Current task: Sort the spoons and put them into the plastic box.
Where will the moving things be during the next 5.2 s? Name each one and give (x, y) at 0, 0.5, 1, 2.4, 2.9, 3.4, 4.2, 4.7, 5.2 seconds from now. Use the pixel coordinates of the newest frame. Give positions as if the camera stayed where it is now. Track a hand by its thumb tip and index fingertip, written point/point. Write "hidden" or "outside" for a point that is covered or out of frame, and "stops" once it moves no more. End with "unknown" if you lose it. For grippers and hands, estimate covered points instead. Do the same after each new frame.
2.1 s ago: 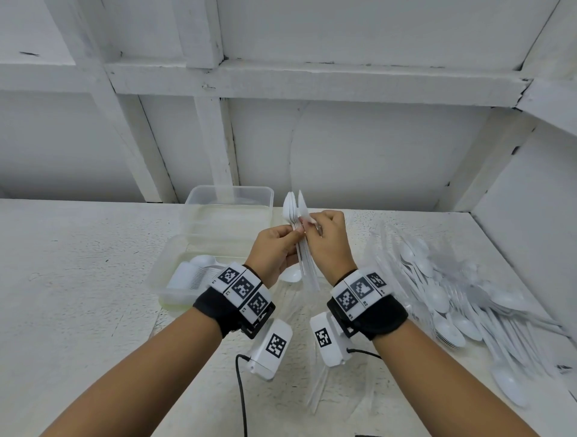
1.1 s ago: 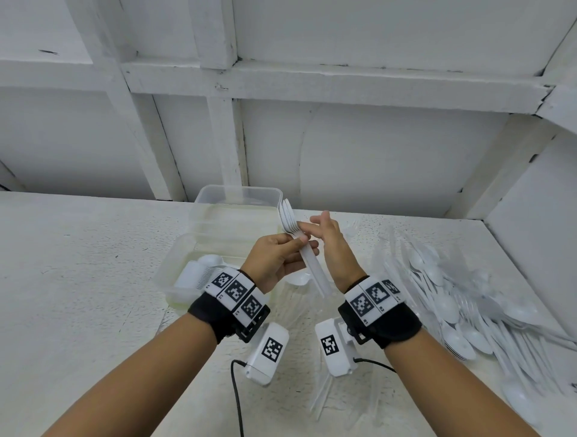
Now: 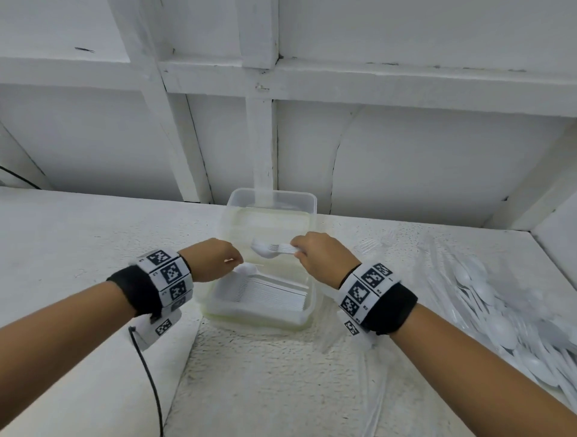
stack of white plastic spoons: (278, 248) (272, 258) (264, 262) hidden hidden hidden hidden hidden hidden
white plastic spoon: (345, 294) (345, 294) (345, 294) (345, 294) (355, 291) (391, 268) (384, 276) (482, 276) (497, 285)
bunch of white plastic spoons: hidden hidden hidden hidden hidden hidden hidden (529, 260) (523, 281)
left hand: (237, 257)/(242, 260) (246, 263)/(244, 269) (246, 272)/(246, 271) (217, 227)/(217, 221) (359, 257)/(364, 259) (390, 256)/(399, 276) (387, 269)/(392, 287) (475, 284)/(465, 295) (479, 297)/(474, 296)
right hand: (296, 248)/(293, 246) (296, 254)/(292, 254) (286, 255)/(282, 257) (313, 242)/(304, 236) (379, 293)/(376, 289) (405, 299)/(399, 298) (495, 321)/(482, 322) (527, 274)/(510, 270) (516, 292)/(508, 306)

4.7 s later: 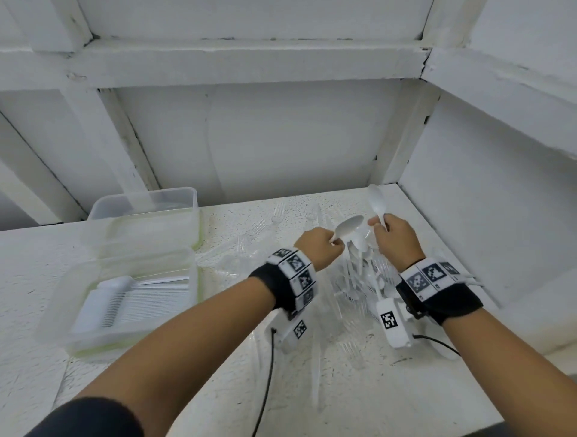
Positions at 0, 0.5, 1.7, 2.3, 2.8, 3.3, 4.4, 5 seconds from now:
white plastic spoon: (339, 233) (359, 238) (315, 225) hidden hidden hidden hidden hidden
bunch of white plastic spoons: (380, 209) (380, 228) (364, 264) (392, 239) (343, 238) (339, 242) (295, 206) (277, 214)
stack of white plastic spoons: hidden hidden hidden (355, 273) (270, 261) (238, 235) (228, 248) (242, 254)
left hand: (341, 241)/(331, 253) (353, 251)/(346, 251) (315, 237)/(316, 244) (340, 275)/(331, 273) (258, 275)/(249, 276) (240, 248)/(235, 252) (235, 242)/(244, 257) (245, 225)/(261, 259)
right hand: (379, 222)/(369, 221) (376, 239)/(373, 252) (359, 270)/(351, 269) (377, 243)/(370, 249) (340, 257)/(356, 260) (340, 268)/(354, 267) (281, 215)/(286, 224) (265, 227)/(265, 230)

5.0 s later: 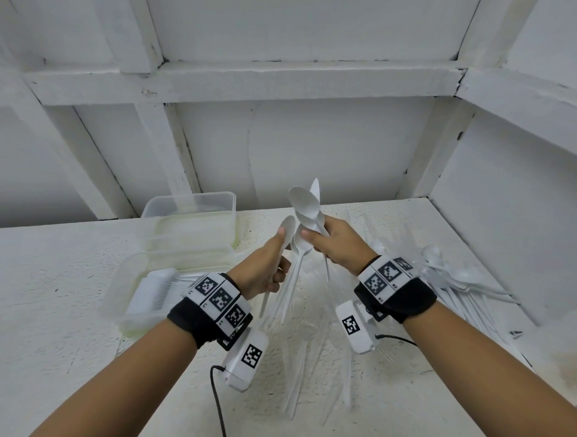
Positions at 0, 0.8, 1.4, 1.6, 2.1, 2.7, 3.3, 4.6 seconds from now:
bunch of white plastic spoons: (315, 217) (323, 212) (317, 230) (315, 228) (318, 233) (328, 216) (319, 215) hidden
stack of white plastic spoons: (280, 252) (305, 267) (296, 250) (299, 249) (294, 251) (291, 252) (299, 245) (297, 244)
left hand: (285, 226)/(297, 259) (312, 254)/(329, 256) (301, 245)/(310, 249) (306, 247)/(314, 253) (298, 244)/(308, 247) (295, 247)/(307, 251) (306, 243)/(315, 244) (303, 243)/(311, 246)
right hand: (303, 228)/(303, 231) (304, 226)/(309, 224) (314, 232)/(313, 243) (314, 225)/(315, 243) (311, 227)/(311, 241) (323, 221)/(330, 225) (312, 223)/(315, 229) (302, 230)/(297, 228)

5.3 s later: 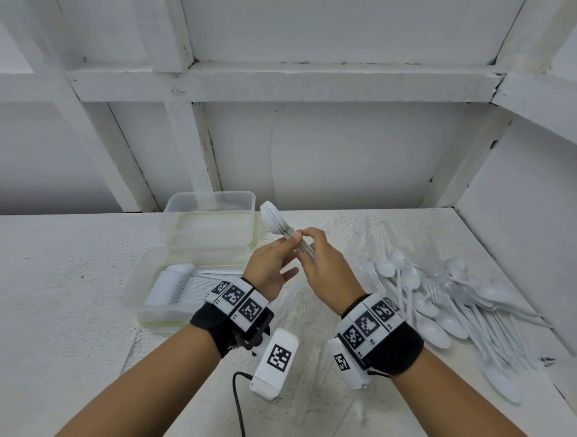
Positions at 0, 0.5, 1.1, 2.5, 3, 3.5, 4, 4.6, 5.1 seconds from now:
stack of white plastic spoons: (290, 233) (247, 244) (212, 244) (189, 263) (192, 268) (192, 268) hidden hidden hidden
left hand: (302, 232)/(304, 238) (219, 204)/(235, 219) (174, 260)/(175, 268) (175, 261)/(180, 259) (141, 256)/(147, 256) (133, 240)/(139, 240) (308, 237)/(313, 238) (385, 275)/(383, 270) (366, 197)/(369, 209)
right hand: (299, 248)/(298, 229) (258, 249)/(254, 233) (230, 244)/(229, 239) (214, 255)/(211, 255) (215, 264)/(212, 269) (211, 259)/(209, 252) (334, 270)/(331, 263) (420, 286)/(412, 281) (400, 290)/(424, 305)

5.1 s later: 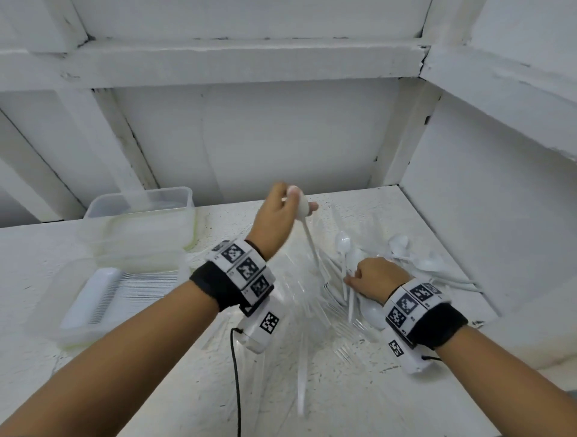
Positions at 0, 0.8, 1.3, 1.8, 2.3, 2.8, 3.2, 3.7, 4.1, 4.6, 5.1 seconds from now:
bunch of white plastic spoons: (307, 226) (342, 244) (349, 251) (259, 242) (263, 243) (258, 233) (244, 239) (272, 210) (366, 273) (366, 298) (358, 289)
bunch of white plastic spoons: hidden (373, 236) (374, 229) (334, 260) (344, 239) (316, 200) (350, 206) (308, 239) (391, 238) (372, 233) (377, 233)
left hand: (294, 185)/(298, 198) (339, 253)/(331, 256) (346, 261)/(335, 269) (257, 248)/(264, 257) (259, 253)/(265, 263) (272, 235)/(271, 247) (246, 255)/(239, 257) (283, 215)/(283, 230) (355, 273)/(354, 271) (352, 287)/(350, 288) (341, 271)/(342, 270)
right hand: (344, 275)/(365, 287) (374, 245)/(373, 252) (377, 239)/(377, 249) (341, 278)/(351, 278) (343, 257)/(349, 261) (310, 214)/(315, 221) (341, 218)/(332, 224) (319, 245)/(322, 251) (392, 256)/(388, 261) (373, 248)/(366, 255) (379, 247)/(372, 255)

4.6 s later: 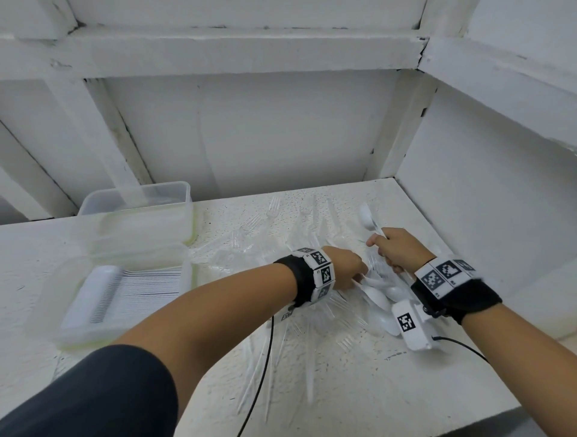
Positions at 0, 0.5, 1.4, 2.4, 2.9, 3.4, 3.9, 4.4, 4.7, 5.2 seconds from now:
bunch of white plastic spoons: (369, 288) (361, 279) (271, 222) (203, 233) (205, 257) (219, 251) (212, 251) (213, 243) (213, 239) (222, 248)
bunch of white plastic spoons: (373, 224) (378, 225) (350, 258) (276, 190) (239, 192) (245, 189) (256, 188) (230, 199) (228, 206) (250, 189)
left hand: (354, 278)/(353, 279) (345, 263)/(345, 262) (275, 233)/(272, 240) (210, 218)/(221, 237) (204, 225)/(224, 247) (215, 236)/(232, 236) (218, 245)/(227, 247) (210, 228)/(220, 233) (208, 223)/(222, 225) (228, 245)/(237, 245)
right hand: (375, 240)/(368, 246) (381, 239)/(374, 246) (354, 275)/(363, 278) (260, 198)/(265, 209) (224, 209)/(235, 221) (230, 210)/(237, 202) (246, 195)/(246, 201) (216, 217)/(213, 213) (215, 226)/(215, 220) (237, 207)/(236, 202)

